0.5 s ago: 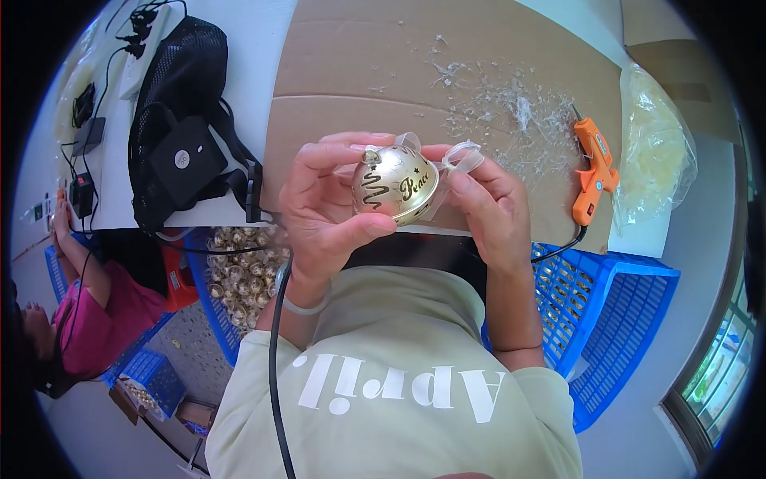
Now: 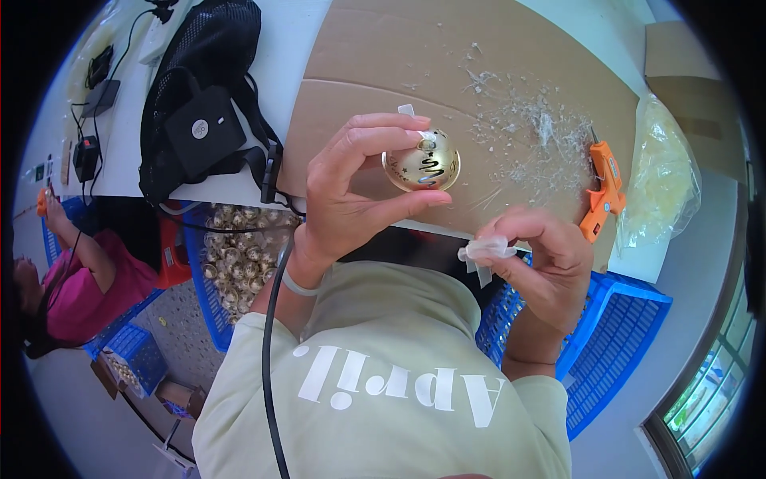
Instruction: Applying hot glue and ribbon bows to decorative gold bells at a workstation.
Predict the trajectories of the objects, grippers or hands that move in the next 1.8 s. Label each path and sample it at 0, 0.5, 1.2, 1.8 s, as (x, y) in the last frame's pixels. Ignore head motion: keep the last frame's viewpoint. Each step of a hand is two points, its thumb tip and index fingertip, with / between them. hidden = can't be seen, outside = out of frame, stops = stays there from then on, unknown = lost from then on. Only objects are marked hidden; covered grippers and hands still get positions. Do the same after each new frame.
gold decorative bell: (421, 160) (434, 179) stops
sheer white ribbon bow: (486, 253) (455, 181) (465, 169) (459, 161)
left hand: (435, 199)/(416, 136) (450, 209)/(443, 155) (452, 212)/(447, 160) (453, 212)/(438, 157)
right hand: (490, 240)/(489, 220) (458, 194)/(469, 179) (469, 180)/(483, 169) (477, 213)/(451, 179)

